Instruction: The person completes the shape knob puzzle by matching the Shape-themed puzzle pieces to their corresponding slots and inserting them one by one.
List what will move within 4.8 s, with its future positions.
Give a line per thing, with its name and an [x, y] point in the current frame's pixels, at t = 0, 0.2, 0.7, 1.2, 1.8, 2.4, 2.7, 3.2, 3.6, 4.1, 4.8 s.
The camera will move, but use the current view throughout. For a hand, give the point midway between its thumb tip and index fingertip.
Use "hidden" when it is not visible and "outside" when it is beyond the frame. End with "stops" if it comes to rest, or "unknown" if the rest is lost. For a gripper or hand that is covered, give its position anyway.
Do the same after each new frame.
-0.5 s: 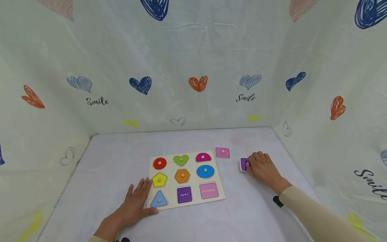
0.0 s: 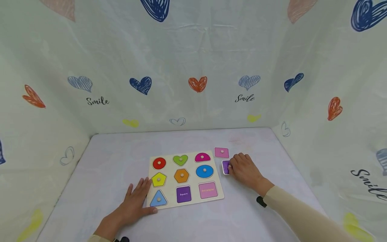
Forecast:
purple square puzzle piece: [229, 167] [222, 168] [206, 175] [189, 188] [183, 193] stops
right hand: [231, 168] [224, 169] [207, 176] [190, 187] [183, 193] [182, 193] [182, 193] [185, 186] [202, 165] [220, 151] [222, 152]

